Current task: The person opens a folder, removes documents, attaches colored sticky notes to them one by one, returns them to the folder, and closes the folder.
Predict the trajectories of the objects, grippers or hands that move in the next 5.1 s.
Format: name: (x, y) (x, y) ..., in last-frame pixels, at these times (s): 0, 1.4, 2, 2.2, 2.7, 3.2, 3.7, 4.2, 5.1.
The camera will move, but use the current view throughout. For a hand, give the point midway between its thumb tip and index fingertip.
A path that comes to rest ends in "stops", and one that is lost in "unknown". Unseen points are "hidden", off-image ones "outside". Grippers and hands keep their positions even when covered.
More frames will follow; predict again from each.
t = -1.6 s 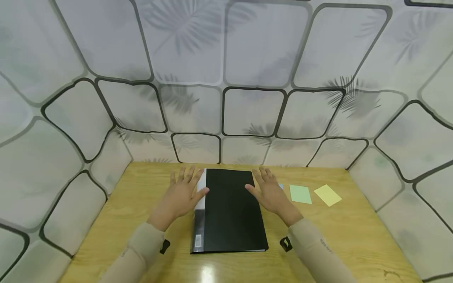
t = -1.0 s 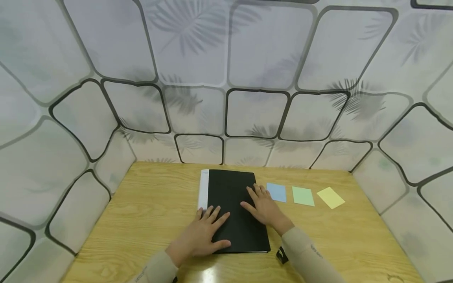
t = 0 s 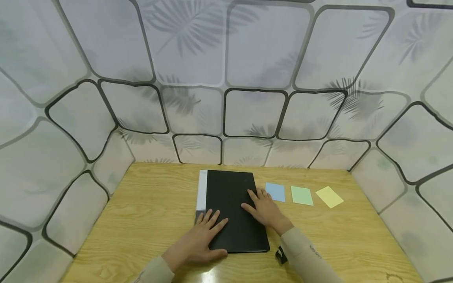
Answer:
black folder: (231, 211) (217, 203) (211, 209) (209, 208) (199, 205) (194, 203) (191, 202) stops
stack of printed white documents: hidden (229, 216) (229, 216) (229, 216) (228, 208) (229, 204) stops
left hand: (228, 234) (202, 231) (186, 231) (182, 231) (171, 231) (162, 225) (157, 229) (153, 233) (194, 210)
right hand: (245, 197) (231, 164) (241, 184) (243, 195) (243, 201) (244, 198) stops

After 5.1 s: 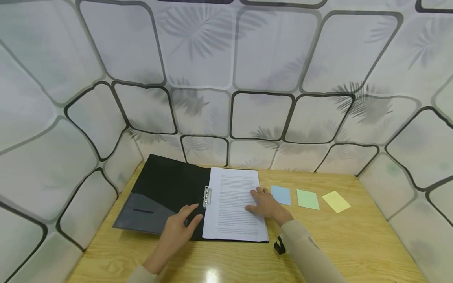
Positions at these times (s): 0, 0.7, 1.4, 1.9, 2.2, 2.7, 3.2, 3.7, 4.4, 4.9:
left hand: (200, 210) (213, 203) (208, 198) (207, 198) (207, 198) (205, 195) stops

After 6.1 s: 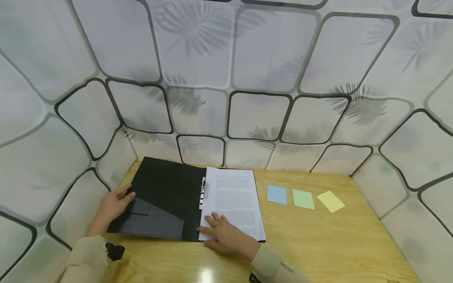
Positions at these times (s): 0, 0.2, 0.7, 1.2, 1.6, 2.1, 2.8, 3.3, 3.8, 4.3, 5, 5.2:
black folder: (192, 202) (192, 201) (190, 199) (161, 197) (143, 196) (140, 194) (138, 194) (135, 193) stops
stack of printed white documents: (231, 204) (231, 204) (231, 204) (233, 203) (234, 203) (241, 202) stops
left hand: (133, 187) (133, 185) (136, 180) (117, 171) (103, 164) (99, 159) (92, 155) (103, 158) (180, 193) (213, 211) (216, 217) (216, 217)

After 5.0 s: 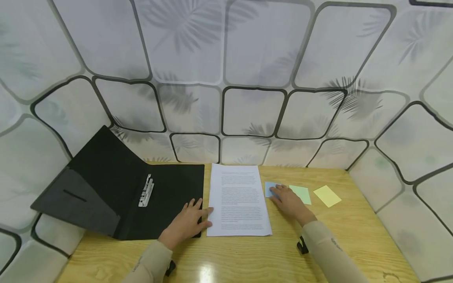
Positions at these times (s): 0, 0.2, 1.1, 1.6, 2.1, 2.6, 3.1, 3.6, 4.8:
blue sticky note pad: (273, 189) (273, 189) (273, 184) (237, 196) (225, 209) (220, 210) (217, 213) (215, 218) (213, 223)
left hand: (212, 215) (212, 216) (213, 212) (224, 203) (219, 200) (212, 198) (211, 200) (210, 201) (207, 214)
right hand: (270, 193) (270, 191) (276, 184) (243, 196) (223, 215) (224, 215) (226, 211) (223, 206) (226, 201)

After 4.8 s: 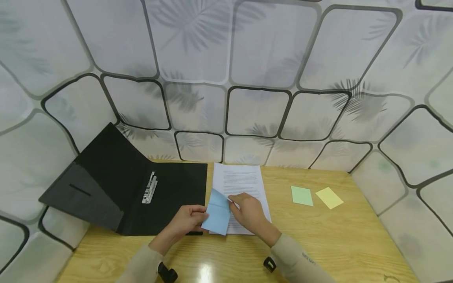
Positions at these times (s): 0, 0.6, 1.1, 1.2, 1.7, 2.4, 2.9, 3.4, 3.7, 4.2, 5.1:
blue sticky note pad: (216, 220) (181, 235) (142, 252) (137, 253) (134, 252) stops
single blue sticky note: (219, 199) (235, 183) (235, 184) (235, 184) (235, 184) (231, 187) (228, 189) (228, 193) (229, 198) (228, 201) (230, 203)
left hand: (209, 212) (175, 229) (136, 246) (130, 248) (126, 247) (139, 234) (201, 197) (220, 190) (220, 195) (220, 194) (225, 201)
right hand: (229, 199) (243, 189) (242, 189) (242, 189) (243, 190) (240, 192) (236, 193) (235, 196) (237, 194) (234, 191) (232, 195)

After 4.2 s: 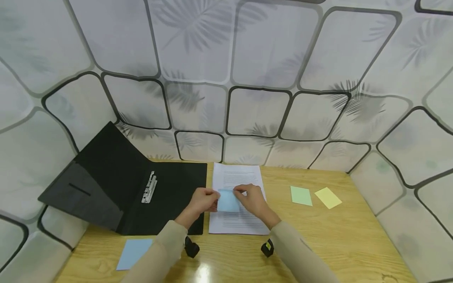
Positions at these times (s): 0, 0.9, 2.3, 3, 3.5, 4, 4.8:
green sticky note pad: (301, 196) (301, 196) (301, 196) (301, 196) (301, 196) (298, 193) (285, 197)
right hand: (233, 191) (232, 195) (235, 198) (241, 196) (293, 185) (300, 191) (290, 189)

